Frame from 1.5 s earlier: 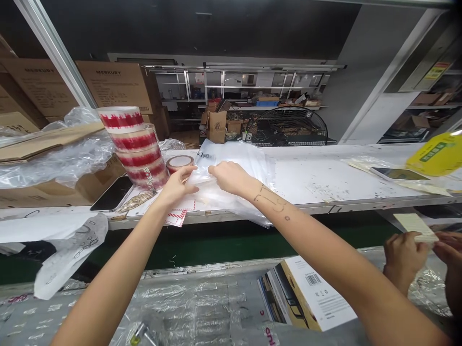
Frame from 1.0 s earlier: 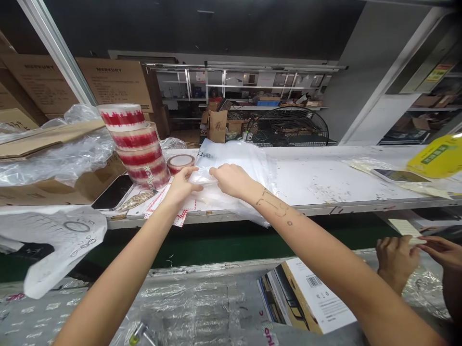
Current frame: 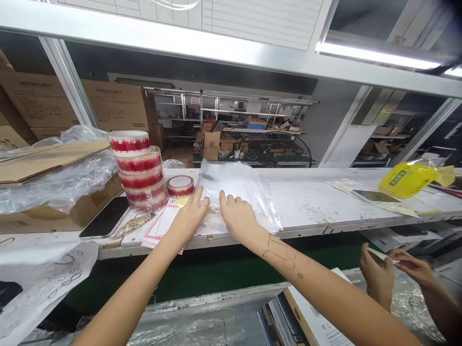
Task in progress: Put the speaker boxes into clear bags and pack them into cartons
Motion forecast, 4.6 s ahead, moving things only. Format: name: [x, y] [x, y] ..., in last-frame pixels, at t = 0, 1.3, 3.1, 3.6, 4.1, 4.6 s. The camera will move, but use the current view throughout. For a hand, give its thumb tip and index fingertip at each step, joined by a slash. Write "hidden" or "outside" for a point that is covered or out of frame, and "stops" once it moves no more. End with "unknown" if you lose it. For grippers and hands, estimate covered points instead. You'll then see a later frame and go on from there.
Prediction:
stack of clear plastic bags: [235, 194] [235, 198] [258, 195] [290, 131] [260, 189] [259, 188]
left hand: [197, 208]/[206, 200] [205, 181]/[211, 183] unknown
right hand: [233, 214]/[222, 194] [246, 202]/[237, 180] [231, 184]/[257, 169] [298, 152]/[286, 154] [297, 203]/[280, 193] [311, 195]/[295, 188]

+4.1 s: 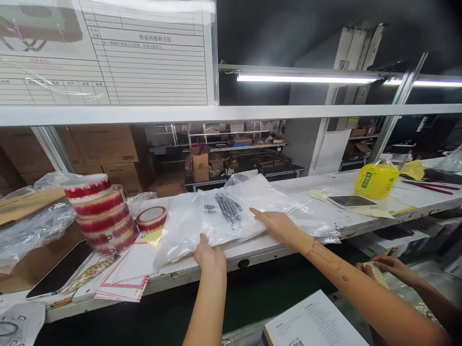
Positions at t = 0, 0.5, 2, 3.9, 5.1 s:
stack of clear plastic bags: [231, 213] [228, 212] [236, 224] [226, 224] [226, 224]
left hand: [203, 233]/[198, 233] [206, 230]/[196, 227] [247, 241]/[237, 240] [236, 240]/[234, 224] outside
right hand: [269, 223]/[251, 215] [279, 214]/[265, 207] [283, 231]/[268, 225] outside/[322, 311] unknown

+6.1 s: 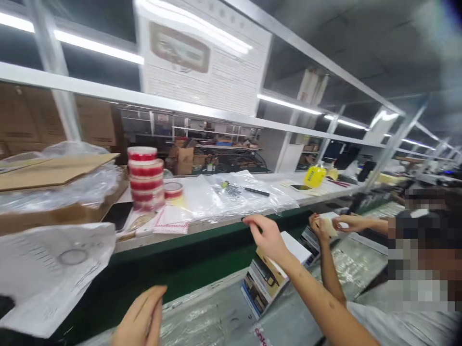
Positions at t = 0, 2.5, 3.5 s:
white speaker box: [273, 274] [203, 332] [203, 324]

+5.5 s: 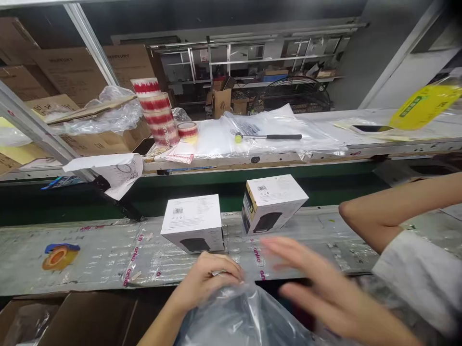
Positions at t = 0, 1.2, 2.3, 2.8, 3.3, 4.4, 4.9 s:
white speaker box: [193, 224] [193, 224] [202, 222] hidden hidden [104, 255] [21, 295]
clear plastic bag: [242, 317] [166, 285] [198, 259] hidden hidden [98, 264] [19, 295]
left hand: [239, 279]/[243, 287] [122, 300]/[123, 285] [177, 202]/[174, 209] unknown
right hand: [272, 295]/[260, 256] [199, 268]/[208, 280] unknown

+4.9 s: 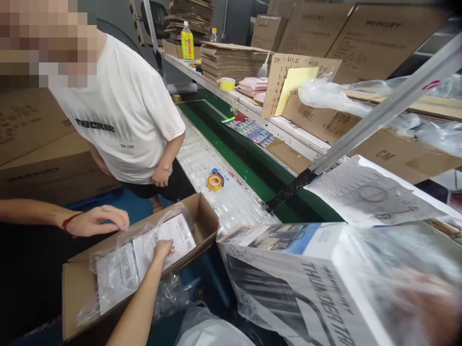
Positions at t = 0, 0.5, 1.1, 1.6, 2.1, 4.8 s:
white speaker box: [270, 239] [223, 212] [191, 221] [180, 235] [196, 214] hidden
clear plastic bag: [271, 241] [227, 207] [185, 218] [171, 233] [193, 212] hidden
left hand: [178, 238]/[175, 243] [179, 238]/[179, 239] [173, 238]/[180, 223] unknown

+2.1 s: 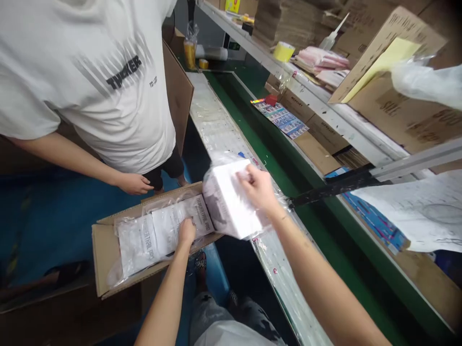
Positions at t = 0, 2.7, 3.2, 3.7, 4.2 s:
left hand: [200, 220]/[198, 217] outside unknown
right hand: [236, 180]/[243, 184] outside unknown

